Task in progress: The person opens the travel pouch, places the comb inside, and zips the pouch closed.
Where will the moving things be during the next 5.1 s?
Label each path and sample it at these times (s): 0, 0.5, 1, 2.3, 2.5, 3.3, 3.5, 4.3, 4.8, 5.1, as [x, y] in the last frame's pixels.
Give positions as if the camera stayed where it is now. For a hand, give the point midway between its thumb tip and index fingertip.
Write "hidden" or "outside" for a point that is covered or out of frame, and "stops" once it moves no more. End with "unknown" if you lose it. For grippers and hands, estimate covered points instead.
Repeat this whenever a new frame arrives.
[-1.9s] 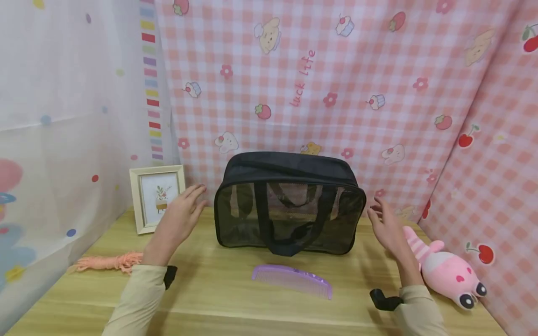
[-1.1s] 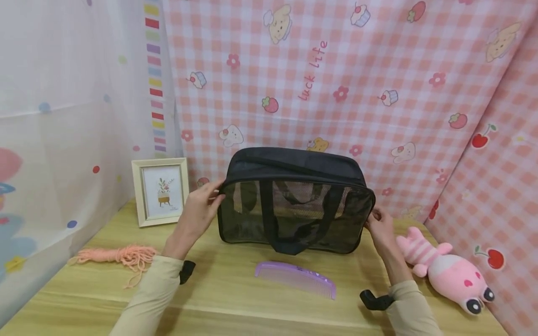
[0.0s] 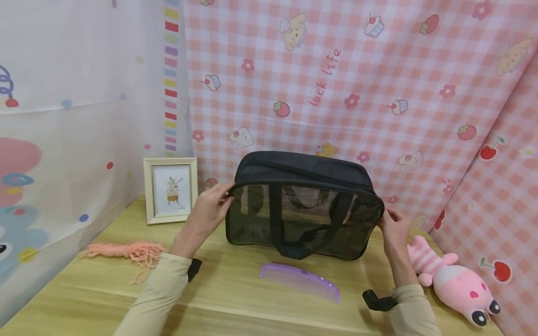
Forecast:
right hand: [373, 205] [376, 204] [379, 198] [376, 188] [375, 185] [370, 180] [370, 180] [368, 177] stops

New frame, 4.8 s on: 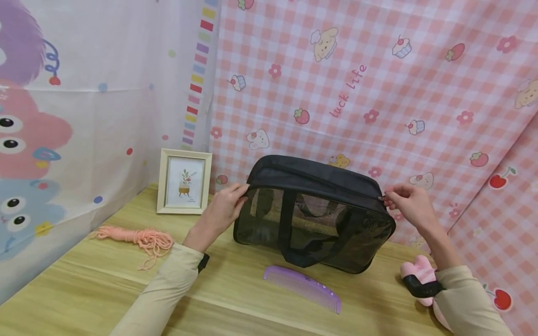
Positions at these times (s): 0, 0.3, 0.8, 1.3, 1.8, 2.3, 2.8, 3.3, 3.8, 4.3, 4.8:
right hand: [379, 191] [378, 189] [372, 188] [366, 185] [365, 184] [360, 180] [354, 178] [345, 175] [344, 175] [342, 172] [338, 170]

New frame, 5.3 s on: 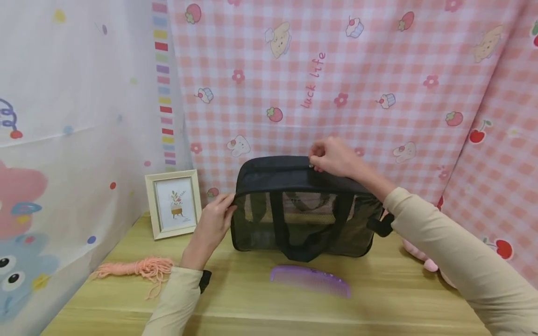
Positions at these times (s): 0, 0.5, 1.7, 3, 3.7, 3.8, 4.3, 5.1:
right hand: [307, 160] [299, 159] [282, 159] [269, 159] [259, 161] [257, 162] [254, 162] [274, 195]

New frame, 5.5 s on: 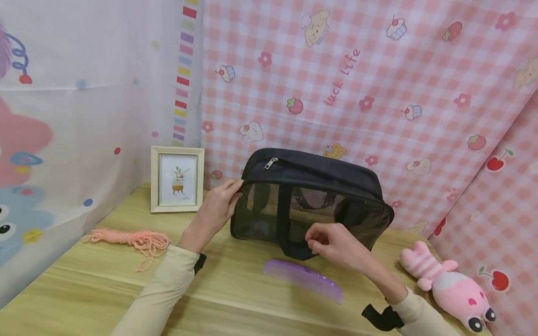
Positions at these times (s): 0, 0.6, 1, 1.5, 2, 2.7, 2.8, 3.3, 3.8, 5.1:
purple comb: [304, 278] [304, 278] [303, 277] [302, 276] [303, 276] [305, 275] [304, 275] [302, 275] [303, 274] [321, 237]
right hand: [305, 240] [314, 263] [319, 277] [326, 286] [327, 285] [330, 284] [331, 282] [327, 277] [327, 276] [348, 240]

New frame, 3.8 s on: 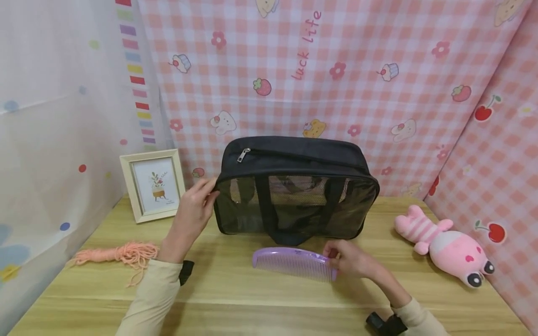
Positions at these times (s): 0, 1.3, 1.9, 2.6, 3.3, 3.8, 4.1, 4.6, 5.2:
purple comb: [295, 260] [303, 224] [334, 184] [365, 171] [365, 158] [357, 152] [348, 155] [342, 157] [338, 163]
right hand: [321, 258] [335, 221] [371, 200] [395, 185] [390, 149] [371, 134] [363, 134] [354, 135] [343, 143]

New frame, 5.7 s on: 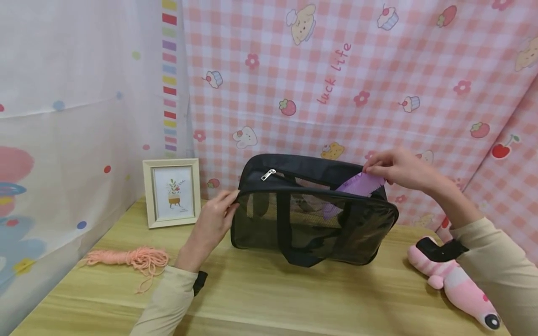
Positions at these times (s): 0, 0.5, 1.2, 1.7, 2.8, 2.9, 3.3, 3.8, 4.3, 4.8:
purple comb: [352, 191] [294, 221] stops
right hand: [358, 170] [360, 175] [351, 169] [335, 163] [274, 158] [270, 160] [263, 171] [267, 178] [269, 171] [268, 178]

